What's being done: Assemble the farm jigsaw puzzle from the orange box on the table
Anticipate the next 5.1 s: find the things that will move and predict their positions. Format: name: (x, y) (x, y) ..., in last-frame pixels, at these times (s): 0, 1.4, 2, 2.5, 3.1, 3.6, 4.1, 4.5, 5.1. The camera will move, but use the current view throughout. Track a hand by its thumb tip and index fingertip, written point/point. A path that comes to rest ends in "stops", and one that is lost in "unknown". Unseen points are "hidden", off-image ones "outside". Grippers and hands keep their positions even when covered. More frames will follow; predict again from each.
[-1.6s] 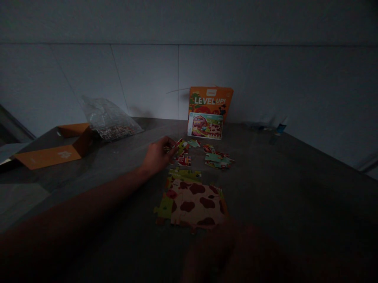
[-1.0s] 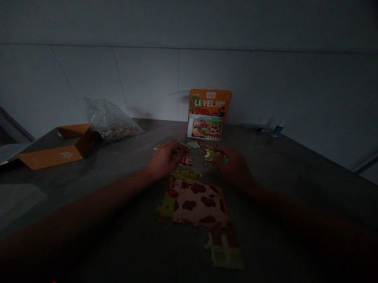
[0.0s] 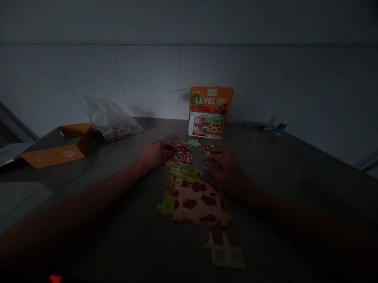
pink pig puzzle piece: hidden hidden hidden hidden hidden hidden hidden (173, 142) (206, 153)
brown and light green fence puzzle piece: hidden (197, 155) (213, 153) (210, 153) (206, 153) (206, 153) (206, 153) (206, 153) hidden
left hand: (173, 152)/(173, 148) (192, 164)/(195, 142) (187, 153)/(191, 143) (291, 236)/(286, 228) (265, 212)/(259, 209) (170, 148)/(160, 147) (172, 155)/(165, 155) (180, 141)/(179, 134) (183, 145)/(189, 145)
right hand: (210, 164)/(205, 161) (207, 171)/(197, 155) (214, 161)/(211, 147) (199, 170)/(197, 168) (204, 165)/(201, 167) (208, 166)/(204, 166) (207, 167)/(203, 168) (206, 168)/(200, 163) (211, 155)/(209, 152)

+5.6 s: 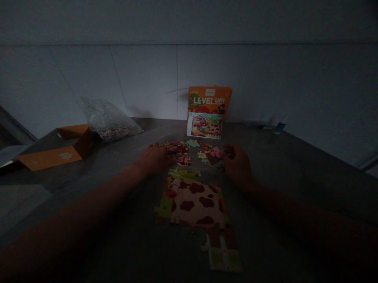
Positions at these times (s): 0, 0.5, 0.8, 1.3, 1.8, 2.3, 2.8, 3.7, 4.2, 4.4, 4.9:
red barn door puzzle piece: hidden (184, 161) (184, 161) (184, 161) (184, 161) (184, 161) (184, 161) (184, 158) (195, 153) (198, 157) (211, 149)
pink and yellow-green puzzle piece: hidden hidden hidden (196, 168) (197, 159) (200, 153) (214, 152) hidden hidden hidden hidden
left hand: (176, 159)/(167, 158) (176, 159)/(169, 158) (175, 161)/(166, 157) (198, 159)/(200, 152) (196, 150)/(195, 150) (195, 151)/(192, 151) (177, 157)/(182, 157) (177, 161)/(180, 160) (191, 155)/(187, 154) (193, 159)/(191, 157) (157, 147)/(158, 145)
right hand: (221, 152)/(222, 148) (221, 153)/(223, 148) (216, 152)/(218, 151) (197, 178)/(195, 154) (201, 169)/(203, 153) (204, 162)/(209, 147) (210, 154)/(215, 151) (209, 159)/(206, 156) (204, 163)/(207, 171) (204, 165)/(209, 174) (216, 149)/(215, 163)

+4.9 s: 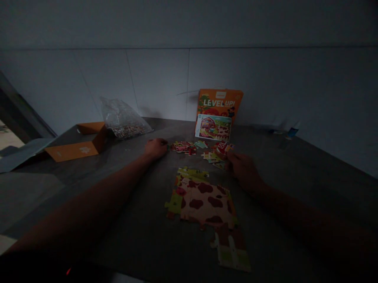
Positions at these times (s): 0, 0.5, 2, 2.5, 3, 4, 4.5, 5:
red barn door puzzle piece: (223, 149) (206, 158) stops
red and green puzzle piece: hidden hidden (175, 146) (172, 143) (172, 138) hidden hidden hidden
left hand: (167, 146)/(166, 144) (174, 149)/(172, 144) (177, 139)/(174, 138) (177, 148)/(175, 137) (173, 145)/(175, 131) unknown

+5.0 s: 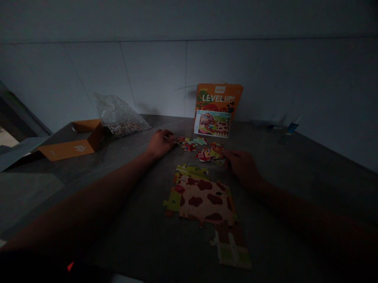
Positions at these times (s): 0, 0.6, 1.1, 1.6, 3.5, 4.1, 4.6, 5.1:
white fence and grass puzzle piece: hidden hidden hidden hidden (205, 172) (206, 182) (199, 228) (201, 242)
left hand: (174, 141)/(173, 137) (179, 143)/(180, 137) (175, 147)/(176, 142) (182, 157)/(179, 147) (202, 166)/(203, 172) (204, 175)/(203, 178) (204, 188)/(207, 188) (202, 192)/(215, 190)
right hand: (223, 150)/(221, 161) (223, 150)/(221, 161) (222, 150)/(222, 162) (222, 150)/(222, 162) (215, 160)/(221, 176) (208, 172)/(216, 181) (200, 218)/(211, 227) (209, 230)/(215, 238)

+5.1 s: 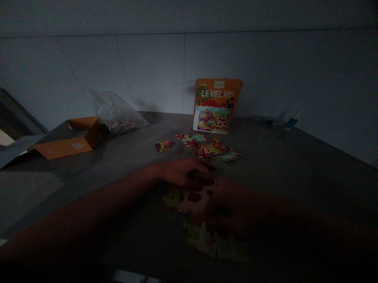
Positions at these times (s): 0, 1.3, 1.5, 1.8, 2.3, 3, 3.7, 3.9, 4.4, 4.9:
white fence and grass puzzle piece: (201, 237) (174, 228) (172, 232) (172, 240) (173, 239) (173, 240) (175, 233) stops
left hand: (201, 188)/(214, 186) (197, 190)/(210, 195) (197, 194)/(210, 199) (197, 199)/(207, 201) (199, 187)/(203, 193) (204, 173)/(212, 172) (191, 155)/(200, 154) (192, 153)/(200, 145) (202, 169)/(205, 158) (180, 150)/(178, 139)
right hand: (208, 225)/(214, 233) (180, 246)/(166, 215) (180, 254)/(164, 223) (180, 258)/(167, 231) (198, 197)/(197, 201) (186, 267)/(186, 252) (196, 208)/(202, 210) (222, 148)/(224, 141) (216, 156)/(213, 144) (217, 155)/(214, 144)

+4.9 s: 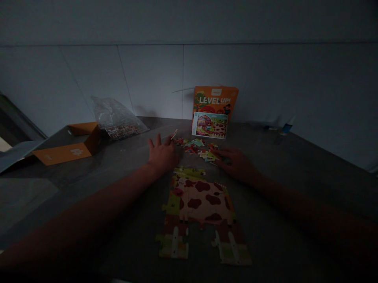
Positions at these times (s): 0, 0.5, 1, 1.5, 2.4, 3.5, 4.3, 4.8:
left hand: (179, 155)/(177, 145) (189, 160)/(192, 153) (190, 161)/(188, 160) (188, 160)/(187, 160) (188, 161)/(184, 156) (189, 160)/(183, 156) (187, 159)/(183, 156) (186, 158)/(182, 155)

